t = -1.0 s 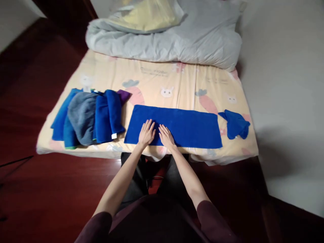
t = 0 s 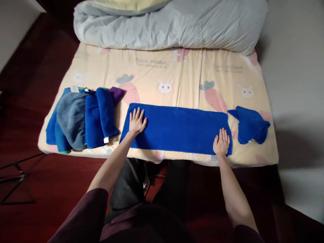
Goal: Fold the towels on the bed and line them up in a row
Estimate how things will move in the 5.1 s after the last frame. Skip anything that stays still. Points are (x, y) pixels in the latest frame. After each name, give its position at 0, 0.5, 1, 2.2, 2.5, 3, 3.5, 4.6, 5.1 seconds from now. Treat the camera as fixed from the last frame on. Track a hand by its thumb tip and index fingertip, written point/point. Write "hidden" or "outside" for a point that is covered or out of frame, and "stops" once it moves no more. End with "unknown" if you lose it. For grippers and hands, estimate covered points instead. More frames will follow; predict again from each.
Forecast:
left hand: (147, 119)/(144, 111) (143, 112)/(139, 103) (144, 112)/(140, 103) (143, 114)/(139, 104) (142, 116)/(138, 104) (140, 121)/(136, 112) (138, 125)/(132, 115) (134, 170)/(131, 161) (169, 145)/(174, 139)
right hand: (219, 137)/(221, 129) (216, 130)/(217, 122) (225, 112)/(224, 110) (223, 136)/(226, 127) (216, 117)/(219, 110) (218, 130)/(221, 121) (219, 138)/(225, 129) (178, 163)/(178, 159) (179, 151)/(178, 151)

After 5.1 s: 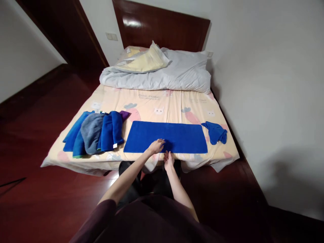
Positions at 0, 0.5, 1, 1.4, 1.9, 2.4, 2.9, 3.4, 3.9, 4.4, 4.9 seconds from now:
large blue towel: (167, 137) (167, 137) (169, 138) (169, 137) (172, 137) (175, 130) (165, 128) (152, 141) (145, 136) (144, 113) (152, 139)
left hand: (162, 146)/(166, 143) (169, 129)/(171, 129) (171, 124)/(172, 124) (171, 121)/(172, 120) (171, 116)/(173, 115) (159, 97)/(160, 97) (136, 94)/(137, 93) (112, 111)/(115, 109) (117, 107)/(116, 106) (116, 105)/(118, 102) (133, 154)/(133, 152)
right hand: (169, 151)/(169, 152) (170, 151)/(168, 151) (170, 150)/(169, 150) (170, 152)/(167, 150) (182, 153)/(173, 155) (203, 132)/(201, 131) (204, 120)/(208, 115) (193, 137)/(196, 130) (176, 116)/(180, 113) (167, 116)/(173, 110) (167, 154)/(170, 150)

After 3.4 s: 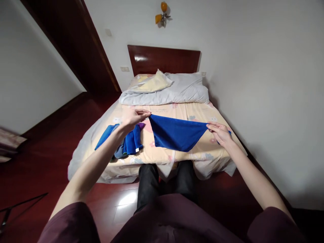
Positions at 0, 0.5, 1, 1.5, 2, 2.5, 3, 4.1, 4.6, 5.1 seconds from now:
large blue towel: (177, 132) (168, 133) (165, 117) (168, 142) stops
left hand: (152, 113)/(150, 114) (149, 113)/(146, 114) (145, 113)/(145, 112) (154, 155)/(153, 154) (154, 160)/(150, 159) (156, 142)/(152, 143) (156, 130)/(153, 131) (161, 132)/(159, 128) (163, 140)/(161, 135) (163, 150)/(161, 143)
right hand: (206, 126)/(207, 123) (190, 117)/(192, 115) (182, 119)/(185, 115) (183, 152)/(184, 150) (184, 157)/(186, 154) unknown

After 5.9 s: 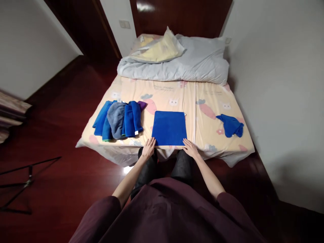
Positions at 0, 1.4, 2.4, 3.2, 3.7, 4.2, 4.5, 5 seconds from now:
left hand: (153, 148)/(156, 140) (153, 140)/(154, 141) (151, 140)/(151, 142) (152, 140)/(150, 142) (152, 140)/(151, 138) (151, 147)/(156, 141) (154, 147)/(157, 141) (153, 143)/(156, 141)

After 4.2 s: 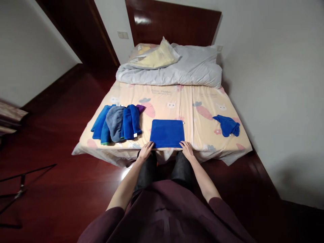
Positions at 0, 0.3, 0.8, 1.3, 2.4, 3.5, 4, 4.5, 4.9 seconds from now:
left hand: (150, 149)/(155, 143) (153, 149)/(155, 143) (152, 145)/(155, 142) (152, 143)/(153, 142) (151, 143)/(149, 143) (155, 149)/(157, 142) (152, 147)/(156, 144) (152, 141)/(151, 140) (150, 141)/(150, 141)
right hand: (184, 147)/(179, 143) (183, 149)/(179, 143) (185, 145)/(179, 142) (184, 144)/(181, 142) (183, 141)/(185, 144) (179, 148)/(177, 142) (183, 147)/(178, 143) (182, 141)/(183, 142) (182, 141)/(184, 143)

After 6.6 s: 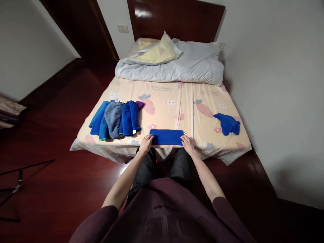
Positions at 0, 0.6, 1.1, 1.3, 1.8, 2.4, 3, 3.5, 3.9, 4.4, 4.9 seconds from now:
large blue towel: (167, 138) (166, 136) (167, 138) (166, 138) (166, 139) (166, 138) (166, 134) (172, 131) (154, 120) (143, 117) (144, 117)
left hand: (151, 141)/(155, 136) (152, 143)/(157, 138) (151, 140)/(151, 137) (151, 137)/(150, 136) (151, 137)/(150, 136) (157, 143)/(158, 145) (156, 131)/(153, 130) (165, 132)/(161, 125) (160, 134)/(155, 127) (150, 129)/(147, 125) (150, 129)/(147, 126)
right hand: (182, 141)/(179, 138) (183, 143)/(178, 138) (182, 141)/(182, 139) (183, 138)/(183, 140) (183, 138)/(183, 139) (179, 139)/(175, 137) (168, 140)/(169, 126) (164, 126)/(166, 123) (144, 114)/(149, 116) (132, 111)/(138, 112) (133, 113)/(140, 112)

